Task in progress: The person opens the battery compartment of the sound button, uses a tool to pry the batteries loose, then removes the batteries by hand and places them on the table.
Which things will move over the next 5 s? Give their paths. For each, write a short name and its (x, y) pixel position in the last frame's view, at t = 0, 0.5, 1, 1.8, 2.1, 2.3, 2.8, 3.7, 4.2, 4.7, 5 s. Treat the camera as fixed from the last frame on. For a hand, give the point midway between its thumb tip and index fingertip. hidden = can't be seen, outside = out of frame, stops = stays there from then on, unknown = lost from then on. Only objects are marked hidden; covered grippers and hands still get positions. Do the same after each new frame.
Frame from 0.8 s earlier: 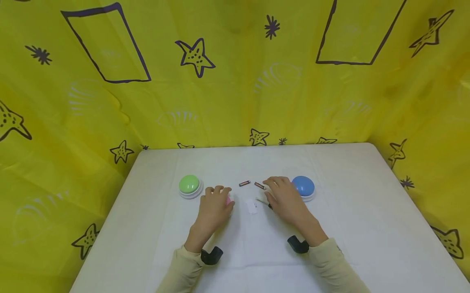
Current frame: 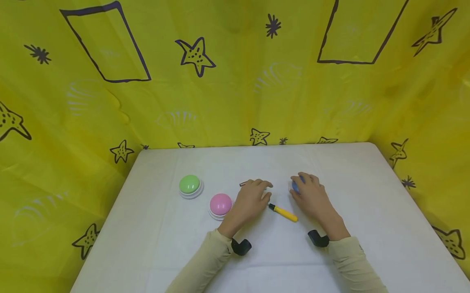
blue sound button: (298, 185) (301, 184) (304, 180) (293, 184) (291, 183) (290, 183) stops
white battery cover: hidden hidden (302, 181) (290, 185) (285, 184) (284, 183) (286, 186) (282, 187) stops
left hand: (275, 191) (285, 186) (290, 180) (291, 178) (293, 178) (292, 179) (293, 190) (288, 190) (286, 190) stops
right hand: (296, 186) (300, 181) (312, 167) (302, 173) (299, 177) (299, 176) (298, 178) (297, 184) (294, 185) stops

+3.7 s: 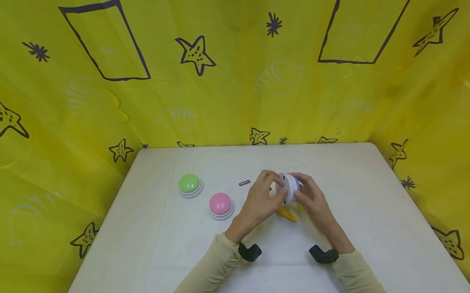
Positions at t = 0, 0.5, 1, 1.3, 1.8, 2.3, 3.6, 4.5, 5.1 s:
blue sound button: (289, 187) (287, 187) (288, 185) (288, 185) (289, 185) (290, 187) (304, 190) (310, 190) (310, 190)
yellow-handled screwdriver: (285, 213) (285, 213) (285, 213) (285, 213) (285, 213) (285, 213) (285, 213) (278, 209) (269, 202)
left hand: (288, 190) (286, 190) (284, 189) (284, 190) (282, 186) (280, 184) (283, 189) (294, 208) (292, 222)
right hand: (297, 184) (294, 184) (292, 184) (291, 185) (293, 184) (294, 183) (318, 183) (324, 184) (324, 184)

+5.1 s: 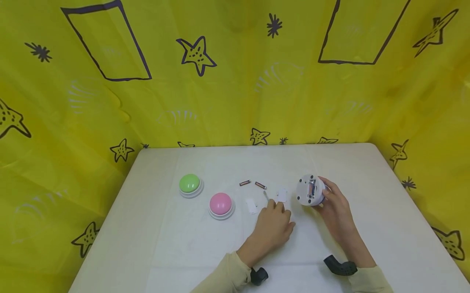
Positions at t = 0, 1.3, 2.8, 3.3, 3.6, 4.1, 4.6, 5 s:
blue sound button: (310, 190) (304, 186) (285, 184) (287, 185) (286, 185) (287, 184) (286, 183) (283, 182)
yellow-handled screwdriver: (269, 202) (266, 201) (272, 210) stops
black and copper battery: (310, 190) (307, 185) (287, 185) (288, 187) (286, 187) (287, 185) (286, 182) (284, 181)
black and copper battery: (313, 190) (312, 185) (291, 185) (291, 187) (289, 187) (290, 185) (289, 183) (287, 182)
left hand: (292, 222) (268, 212) (273, 213) (273, 212) (270, 211) (274, 216) stops
right hand: (324, 184) (321, 180) (299, 177) stops

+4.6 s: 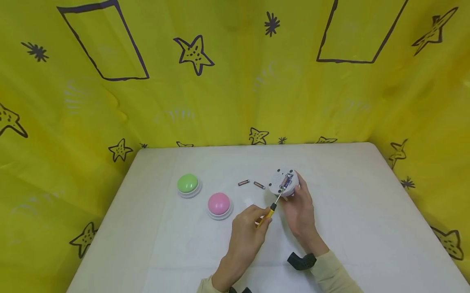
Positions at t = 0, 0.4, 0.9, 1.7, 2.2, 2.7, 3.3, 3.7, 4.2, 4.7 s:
blue sound button: (284, 182) (282, 181) (278, 184) (276, 197) (274, 199) (273, 200) (272, 200) (273, 200) (275, 198) (277, 197)
yellow-handled screwdriver: (269, 213) (265, 210) (254, 198) (251, 184) (250, 183) (246, 183) (244, 182) (244, 182) (244, 185) (242, 185)
black and copper battery: (285, 181) (282, 180) (279, 181) (278, 192) (275, 193) (274, 195) (273, 195) (274, 194) (271, 191) (261, 219)
black and copper battery: (288, 182) (285, 181) (284, 181) (280, 189) (277, 190) (276, 192) (275, 192) (276, 191) (279, 190) (280, 189)
left hand: (274, 216) (272, 214) (259, 202) (247, 184) stops
right hand: (299, 179) (297, 178) (291, 178) (288, 185) (284, 186) (281, 186) (280, 186) (280, 186) (283, 186) (285, 185)

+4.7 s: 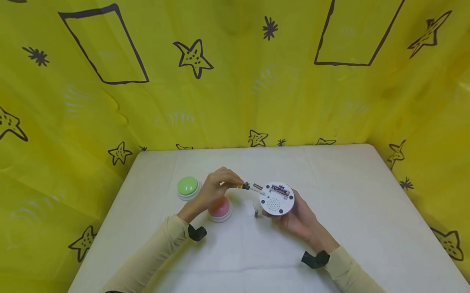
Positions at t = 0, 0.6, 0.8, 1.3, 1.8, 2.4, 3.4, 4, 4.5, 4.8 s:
blue sound button: (277, 199) (278, 198) (278, 199) (277, 198) (275, 199) (272, 198) (274, 199) (275, 201) (276, 204) (287, 207)
yellow-handled screwdriver: (242, 186) (232, 176) (228, 174) (225, 179) (225, 181) (214, 180) stops
black and copper battery: (280, 190) (281, 190) (281, 191) (280, 191) (278, 191) (276, 190) (274, 193) (271, 191) (268, 189) (262, 188)
left hand: (243, 185) (236, 178) (232, 177) (227, 180) (231, 179) (254, 182) (280, 195) (282, 195) (281, 190) (279, 186)
right hand: (284, 187) (286, 186) (286, 186) (285, 187) (282, 188) (279, 186) (277, 188) (278, 189) (284, 193) (296, 196)

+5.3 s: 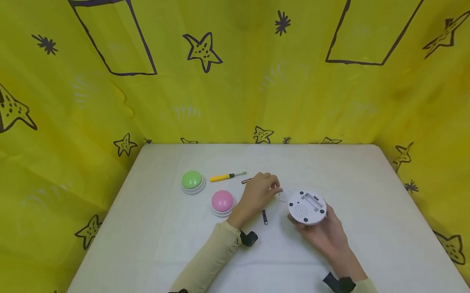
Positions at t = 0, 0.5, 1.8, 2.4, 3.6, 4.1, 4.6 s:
blue sound button: (307, 208) (313, 207) (312, 204) (313, 199) (309, 199) stops
left hand: (285, 190) (281, 198) (247, 180) (214, 174) (201, 179) (200, 178) (198, 170)
right hand: (317, 199) (323, 199) (326, 195) (321, 189) (309, 197) (307, 198) (305, 198)

